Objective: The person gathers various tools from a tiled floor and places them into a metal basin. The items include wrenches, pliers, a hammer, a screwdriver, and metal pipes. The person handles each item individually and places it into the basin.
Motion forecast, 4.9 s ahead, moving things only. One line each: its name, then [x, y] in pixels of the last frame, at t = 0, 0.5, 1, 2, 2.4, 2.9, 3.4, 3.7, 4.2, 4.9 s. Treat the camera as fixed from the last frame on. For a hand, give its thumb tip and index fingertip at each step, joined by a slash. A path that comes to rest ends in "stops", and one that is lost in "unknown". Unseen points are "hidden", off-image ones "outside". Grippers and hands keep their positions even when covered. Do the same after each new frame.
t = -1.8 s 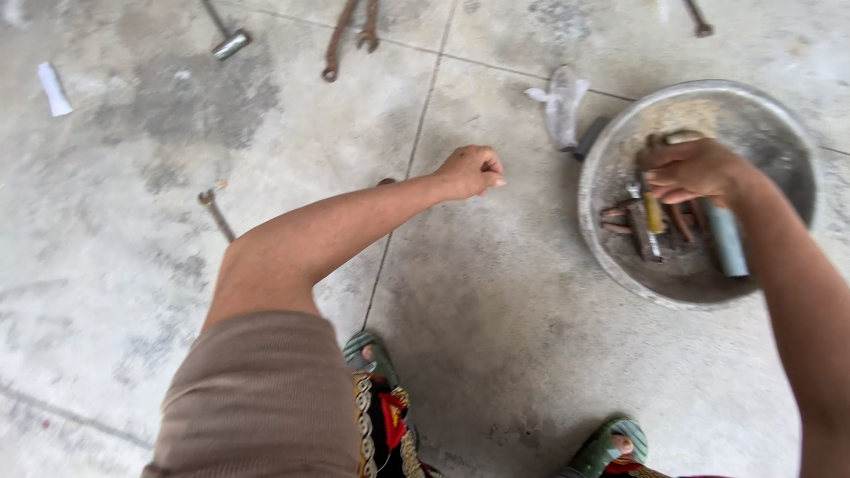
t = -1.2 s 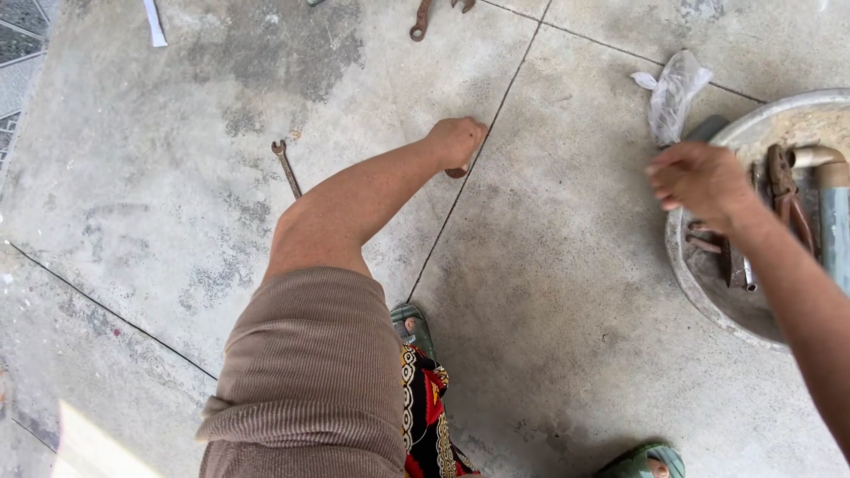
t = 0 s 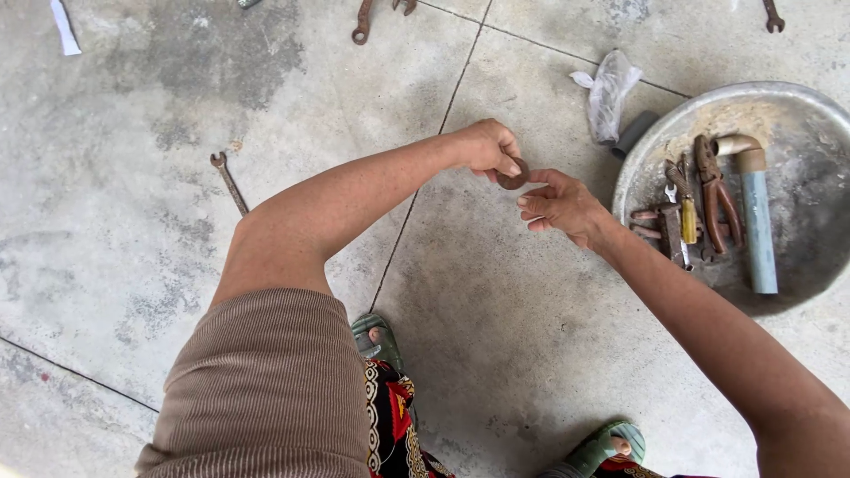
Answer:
rusty round washer: [513, 173] [598, 161] [684, 172] [691, 183] stops
knotted white plastic bag: [608, 94] [608, 94] [608, 94] [609, 120] [640, 114] [659, 242] [668, 264] [693, 323] [662, 290] [717, 237]
left hand: [515, 174]/[514, 165] [570, 159]/[568, 159] [569, 161]/[553, 164] [547, 150]/[538, 160] [600, 119]/[580, 148] [667, 222]/[650, 202] [657, 268]/[637, 229] [656, 283]/[661, 231] [618, 267]/[622, 241] [601, 242]/[614, 200]
right hand: [518, 203]/[526, 181] [603, 165]/[601, 160] [705, 155]/[715, 134] [569, 163]/[562, 151] [580, 166]/[582, 155] [679, 208]/[694, 192] [667, 195]/[679, 207] [683, 248]/[682, 255] [640, 303]/[657, 270] [707, 263]/[737, 236]

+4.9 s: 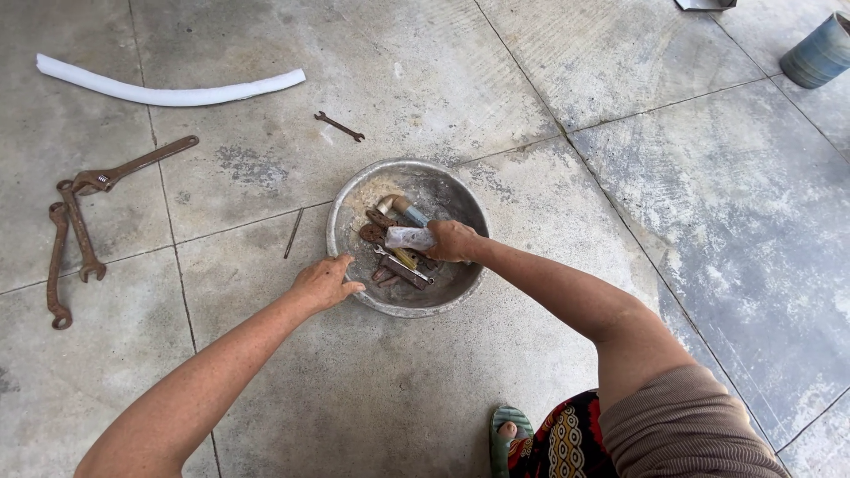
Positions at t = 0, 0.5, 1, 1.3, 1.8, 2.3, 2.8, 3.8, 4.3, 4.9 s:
round metal basin: [409, 238] [414, 238] [417, 238] [414, 237] [399, 245] [394, 252] [393, 253] [408, 239] [415, 235] [336, 136]
left hand: [358, 286]/[347, 262] [365, 279]/[349, 257] [356, 261]/[332, 228] [346, 250]/[334, 220] [329, 259]/[315, 224] [330, 271]/[315, 237] [327, 274]/[318, 246] [373, 205]/[383, 174] [390, 233]/[385, 229] [301, 165]/[302, 169]
right hand: [428, 255]/[428, 234] [447, 230]/[450, 210] [462, 221]/[467, 191] [461, 222]/[472, 202] [445, 230]/[453, 207] [446, 237]/[451, 213] [445, 246]/[451, 223] [478, 264]/[499, 251] [469, 271]/[500, 241] [430, 167]/[446, 150]

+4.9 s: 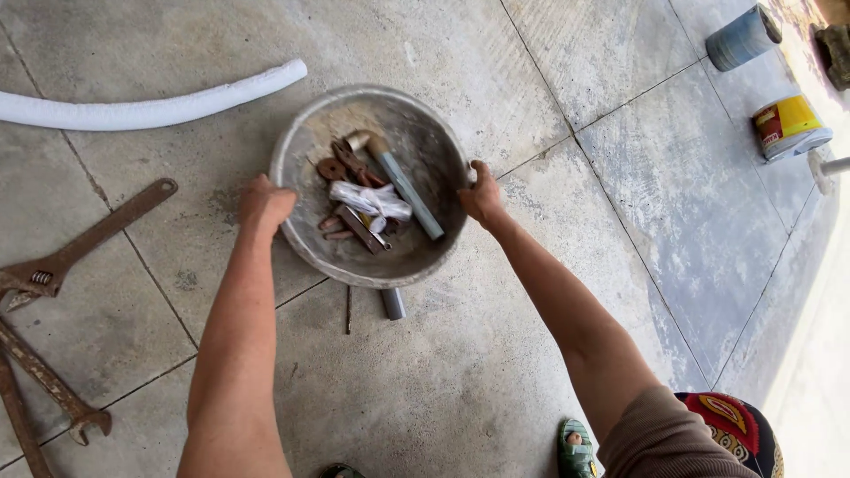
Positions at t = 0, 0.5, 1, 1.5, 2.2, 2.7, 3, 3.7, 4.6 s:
round metal basin: [371, 186] [297, 160] [309, 161] [313, 168] stops
short grey pipe piece: [393, 303] [393, 303] [393, 303] [393, 303] [364, 290] [380, 283] [374, 212] [358, 197] [358, 197]
thin metal rod: [348, 309] [348, 309] [348, 309] [348, 309] [348, 309] [348, 309] [348, 309] [355, 281] [355, 281]
left hand: [285, 204]/[277, 203] [225, 191]/[211, 184] [233, 207]/[217, 194] [225, 211]/[201, 194] [322, 258]/[313, 232] [301, 242]/[306, 238] [307, 241]/[310, 237] [301, 237]/[307, 245] [302, 238]/[310, 244]
right hand: [457, 192]/[468, 167] [396, 195]/[392, 162] [402, 197]/[401, 163] [414, 235]/[416, 237] [351, 283]/[365, 269] [360, 268]/[372, 267] [372, 183]/[370, 195] [352, 292]/[357, 291] [356, 287]/[361, 290]

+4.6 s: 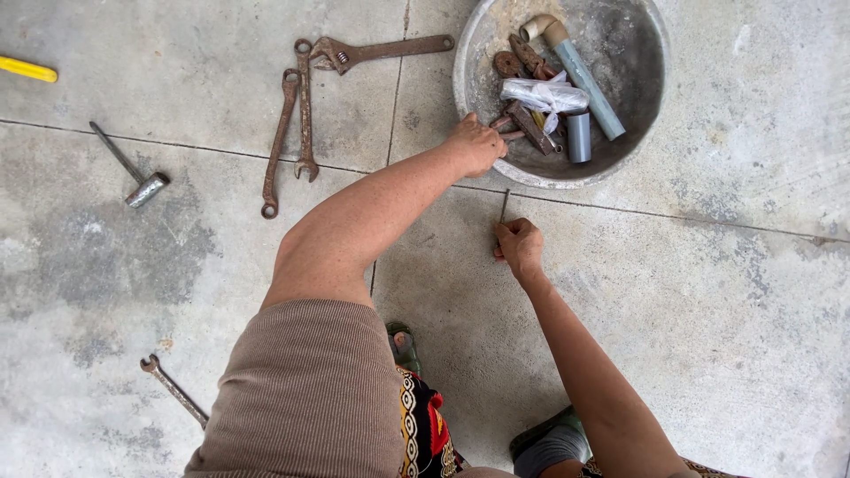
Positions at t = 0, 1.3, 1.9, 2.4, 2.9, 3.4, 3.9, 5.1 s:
thin metal rod: [502, 219] [520, 128] hidden hidden hidden hidden hidden hidden
medium combination wrench: [178, 392] [178, 392] [178, 392] [178, 392] [178, 392] [178, 392] [178, 392] [176, 328]
left hand: [489, 149]/[492, 159] [479, 152]/[484, 152] [473, 143]/[481, 127] [414, 117]/[409, 64] [265, 159]/[265, 138] [404, 111]/[401, 97] [271, 149]/[273, 147] [188, 333]/[181, 327]
right hand: [499, 225]/[502, 231] [501, 183]/[500, 149] [514, 145]/[512, 142] [420, 95]/[420, 51] [401, 139]/[366, 98] [372, 143]/[359, 112] [383, 203]/[356, 169] [377, 220]/[348, 187]

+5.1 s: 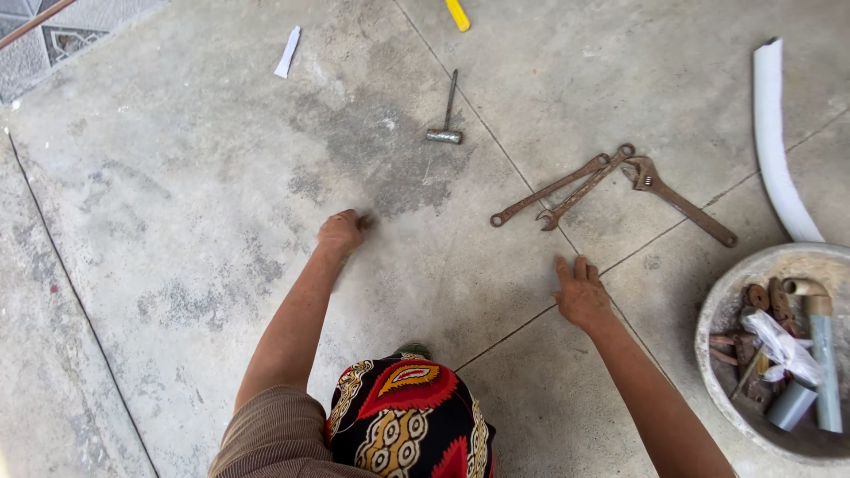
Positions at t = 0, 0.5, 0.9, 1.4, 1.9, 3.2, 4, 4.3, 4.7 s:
medium combination wrench: [361, 223] [739, 289] outside [796, 373] [765, 320] stops
large rusty combination wrench: [586, 187] [586, 187] [586, 187] [586, 187] [586, 187] [589, 171] [606, 168] [743, 182] [777, 304]
left hand: [361, 233]/[355, 224] [753, 268]/[761, 257] outside [731, 311]/[728, 291] [660, 280]/[661, 266] [551, 202]/[546, 184] [560, 194]/[557, 184] [622, 170]/[637, 162] [693, 229]/[697, 224]
right hand: [556, 294]/[560, 256] [690, 311]/[685, 292] [798, 388]/[787, 387] [753, 385]/[756, 383] [638, 300]/[651, 279] [635, 317]/[623, 271] [623, 321]/[620, 272] [641, 311]/[649, 277] [726, 302]/[772, 262]

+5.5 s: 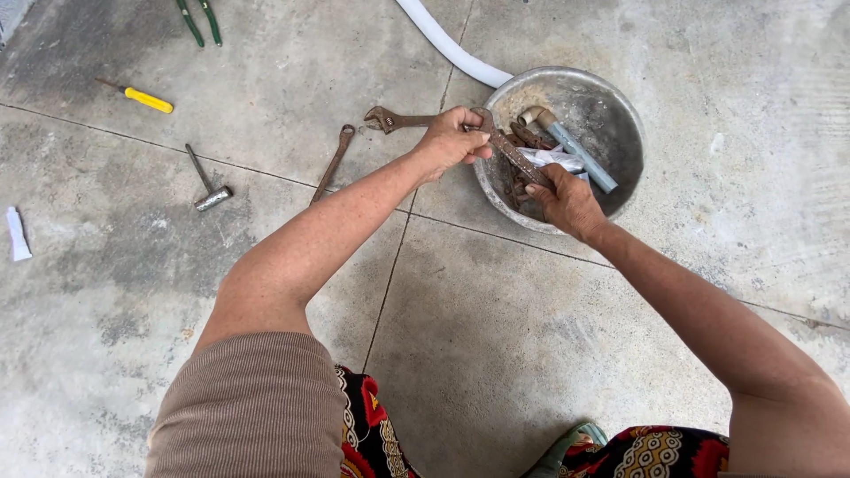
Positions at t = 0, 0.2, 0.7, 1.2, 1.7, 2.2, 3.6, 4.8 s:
knotted white plastic bag: [555, 161] [555, 161] [555, 161] [555, 161] [555, 161] [533, 207] [532, 184] [532, 184]
round metal basin: [559, 150] [559, 150] [559, 150] [559, 154] [540, 170] [519, 203] [516, 210] [509, 210]
large rusty combination wrench: [515, 157] [517, 154] [551, 157] [494, 208] stops
left hand: [486, 136]/[480, 123] [462, 138]/[455, 125] [398, 149]/[397, 152] [397, 169]/[392, 170] [425, 180]/[422, 173] [438, 224]/[441, 192] [430, 231]/[439, 197] [418, 232]/[429, 199]
right hand: [525, 191]/[530, 180] [531, 185]/[536, 185] [558, 186]/[563, 185] [486, 225]/[501, 204] [493, 243]/[495, 231] [502, 216]/[493, 207] [531, 260]/[549, 244] [598, 208]/[605, 203]

